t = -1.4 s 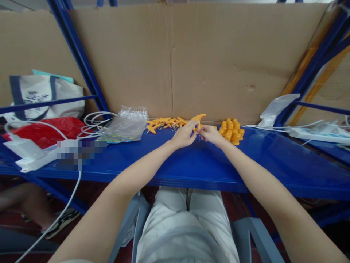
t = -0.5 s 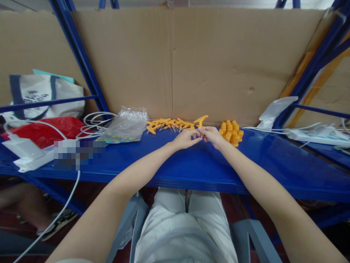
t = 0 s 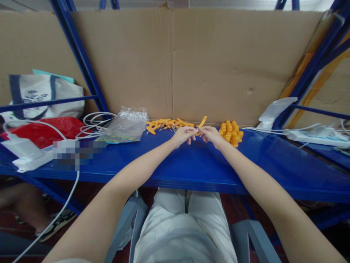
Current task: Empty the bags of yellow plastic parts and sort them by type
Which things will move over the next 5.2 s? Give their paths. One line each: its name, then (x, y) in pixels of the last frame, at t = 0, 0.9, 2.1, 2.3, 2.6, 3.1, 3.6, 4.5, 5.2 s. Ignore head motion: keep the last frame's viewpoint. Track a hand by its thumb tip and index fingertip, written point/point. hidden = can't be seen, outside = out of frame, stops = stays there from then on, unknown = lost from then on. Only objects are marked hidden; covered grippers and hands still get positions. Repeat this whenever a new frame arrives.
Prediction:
yellow T-handle corkscrew: (202, 123) (196, 131) (191, 129) (191, 129) hidden hidden hidden hidden hidden
yellow T-handle corkscrew: hidden hidden (175, 129) (179, 129) (189, 129) (189, 125) (186, 124) (188, 130) (184, 129)
yellow flared plastic sleeve: hidden hidden (199, 126) (202, 123) (206, 120) (202, 123) (197, 126) (202, 133) (208, 127)
left hand: (200, 130)/(199, 133) (175, 127)/(176, 131) (175, 130)/(176, 134) (179, 130)/(179, 134) (192, 133)/(192, 124) (186, 129)/(188, 123) (181, 127)/(184, 121) (184, 132)/(188, 127) (183, 130)/(185, 126)
right hand: (198, 128)/(199, 132) (198, 136)/(195, 135) (196, 130)/(194, 125) (199, 127)/(196, 123) (200, 122)/(202, 120) (201, 118)/(208, 120) (196, 127)/(200, 126) (197, 135)/(195, 131) (206, 128)/(202, 123)

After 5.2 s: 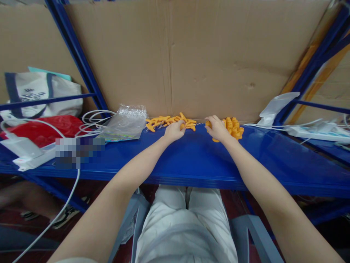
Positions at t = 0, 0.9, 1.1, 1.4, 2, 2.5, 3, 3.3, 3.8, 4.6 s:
yellow T-handle corkscrew: (184, 126) (178, 129) (178, 127) hidden hidden hidden hidden hidden hidden hidden
yellow flared plastic sleeve: (208, 123) (208, 134) (207, 134) stops
yellow T-handle corkscrew: hidden hidden hidden hidden hidden hidden hidden (176, 122) (180, 135) (183, 137)
left hand: (183, 128)/(184, 124) (175, 128)/(180, 127) (174, 127)/(178, 125) (178, 128)/(178, 125) (169, 123)/(169, 113) (169, 128)/(176, 124) (174, 126)/(179, 125) (175, 116)/(177, 119) (185, 125)/(185, 127) (185, 138)/(179, 138)
right hand: (206, 125)/(202, 120) (208, 128)/(208, 130) (208, 128)/(207, 130) (209, 128)/(207, 130) (214, 122)/(211, 120) (215, 123)/(211, 124) (209, 130)/(206, 127) (208, 130)/(206, 128) (208, 131)/(206, 128) (204, 134)/(205, 131)

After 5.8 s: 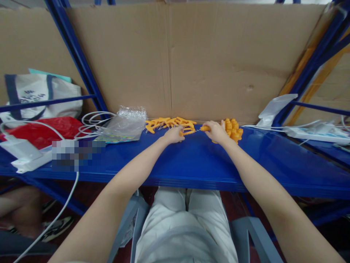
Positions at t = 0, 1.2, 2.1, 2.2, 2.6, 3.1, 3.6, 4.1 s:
left hand: (182, 138)/(183, 133) (184, 132)/(184, 124) stops
right hand: (206, 130)/(201, 127) (201, 121)/(203, 127) (203, 117)/(203, 131) (203, 118)/(203, 132) (202, 121)/(203, 130) (199, 124)/(205, 131) stops

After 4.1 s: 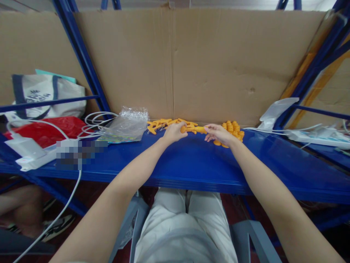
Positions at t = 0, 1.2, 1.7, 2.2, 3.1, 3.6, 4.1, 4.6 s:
yellow T-handle corkscrew: (186, 129) (187, 130) (188, 129) (191, 125) (201, 130) stops
left hand: (184, 133)/(185, 126) (185, 133)/(186, 127) (186, 132)/(187, 126) (185, 132)/(188, 119) (181, 135)/(180, 135) (174, 134)/(179, 128) (175, 133)/(177, 129) (179, 131)/(181, 132)
right hand: (201, 125)/(203, 130) (201, 122)/(203, 132) (202, 119)/(204, 131) (203, 120)/(205, 125) (202, 137)/(203, 134) (208, 136)/(202, 134) stops

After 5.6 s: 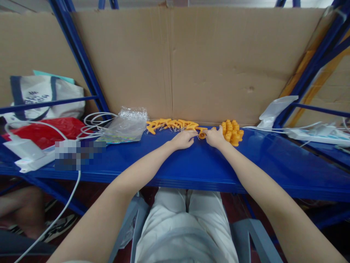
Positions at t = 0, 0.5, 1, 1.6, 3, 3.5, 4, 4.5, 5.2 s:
yellow T-handle corkscrew: (192, 137) (193, 138) (192, 138) (186, 137) (187, 133) (189, 129) (189, 130) stops
yellow flared plastic sleeve: hidden hidden hidden (220, 128) (207, 130) (205, 131) stops
left hand: (192, 139)/(199, 137) (194, 141)/(199, 140) (188, 138)/(194, 134) (184, 138)/(187, 137) (185, 138)/(187, 132) (186, 132)/(190, 126) (187, 133)/(190, 128) stops
right hand: (207, 135)/(202, 133) (207, 135)/(202, 134) (207, 135)/(201, 133) (218, 127)/(217, 129) (207, 132)/(200, 128) (202, 134)/(198, 129) stops

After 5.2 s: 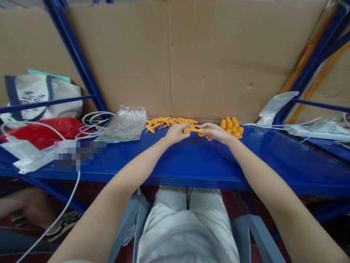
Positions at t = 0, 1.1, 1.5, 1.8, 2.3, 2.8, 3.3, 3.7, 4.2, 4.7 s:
right hand: (200, 131)/(198, 128) (202, 122)/(202, 128) (201, 122)/(204, 125) (202, 118)/(205, 131) (201, 126)/(205, 128) (204, 120)/(208, 128) (205, 123)/(206, 131) (204, 121)/(207, 128) (205, 121)/(206, 129) (205, 117)/(208, 127)

